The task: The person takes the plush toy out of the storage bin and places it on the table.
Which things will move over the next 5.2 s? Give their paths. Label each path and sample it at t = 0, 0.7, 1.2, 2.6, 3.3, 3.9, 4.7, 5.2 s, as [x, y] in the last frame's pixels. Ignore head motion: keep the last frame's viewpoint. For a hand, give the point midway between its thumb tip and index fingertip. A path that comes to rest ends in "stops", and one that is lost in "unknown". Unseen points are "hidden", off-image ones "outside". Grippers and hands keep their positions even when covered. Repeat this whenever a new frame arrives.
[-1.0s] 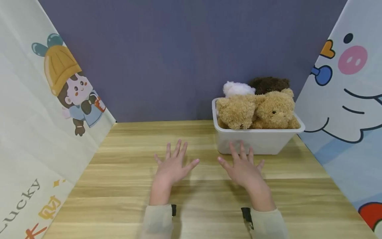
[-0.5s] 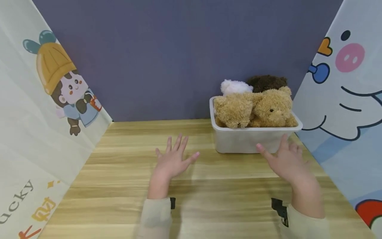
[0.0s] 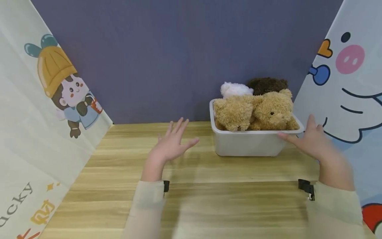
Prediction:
tan teddy bear: [234, 115] [235, 115] [238, 115] [234, 115] [235, 111] [220, 97] [176, 89] [145, 98]
left hand: [196, 128] [231, 103] [239, 105] [232, 105] [232, 98] [207, 79] [149, 71] [122, 82]
right hand: [300, 122] [290, 123] stops

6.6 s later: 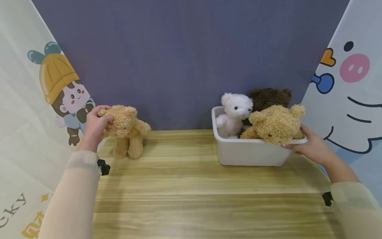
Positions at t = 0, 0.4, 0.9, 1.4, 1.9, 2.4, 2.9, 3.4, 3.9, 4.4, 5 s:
tan teddy bear: [125, 129] [129, 130] [134, 128] [139, 124] [137, 127] stops
tan teddy bear: [275, 125] [275, 125] [275, 125] [275, 125] [275, 125] [275, 125] [275, 125] [275, 125] [279, 125] [281, 125] [283, 126]
left hand: [112, 113] [117, 118] [124, 116] [125, 117] [143, 101] [197, 91] [248, 97] [272, 106] [274, 111] [277, 116] [284, 117]

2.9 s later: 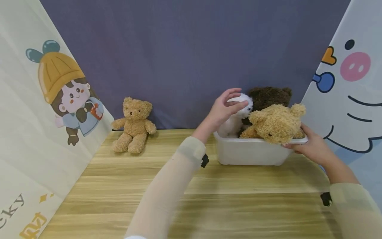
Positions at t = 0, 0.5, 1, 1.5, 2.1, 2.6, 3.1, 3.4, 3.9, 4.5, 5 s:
tan teddy bear: [276, 124] [276, 124] [277, 124] [280, 124] [283, 125] [284, 124] [282, 125] [280, 108] [245, 80] [168, 87] [163, 110]
left hand: [248, 96] [272, 105] [274, 110] [277, 115] [284, 116] [286, 116] [282, 117] [272, 99] [217, 65] [145, 66] [148, 89]

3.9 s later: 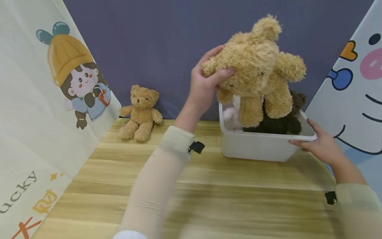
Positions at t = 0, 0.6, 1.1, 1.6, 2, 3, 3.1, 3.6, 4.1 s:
tan teddy bear: [257, 73] [178, 77] [171, 100] [172, 109] [175, 113] [180, 117] [180, 118] [181, 117] [182, 114]
left hand: [230, 56] [155, 54] [157, 78] [161, 87] [165, 93] [173, 104] [174, 104] [175, 103] [173, 98]

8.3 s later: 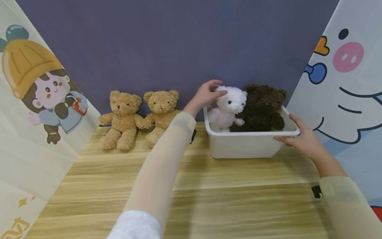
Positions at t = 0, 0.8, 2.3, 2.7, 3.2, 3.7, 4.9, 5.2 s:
white teddy bear: [227, 110] [227, 110] [226, 116] [227, 116] [228, 113] [229, 107] [202, 75] [182, 76]
left hand: [226, 86] [237, 84] [236, 101] [237, 104] [237, 98] [232, 88] [174, 56] [153, 58]

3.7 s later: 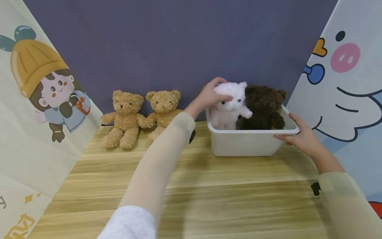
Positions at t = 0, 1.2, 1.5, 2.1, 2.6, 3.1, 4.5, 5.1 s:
white teddy bear: [230, 106] [204, 75] [186, 76] [146, 96] [120, 118] [104, 138] [108, 147] [111, 148]
left hand: [233, 88] [178, 56] [158, 59] [112, 80] [92, 98] [82, 111] [95, 129] [101, 132]

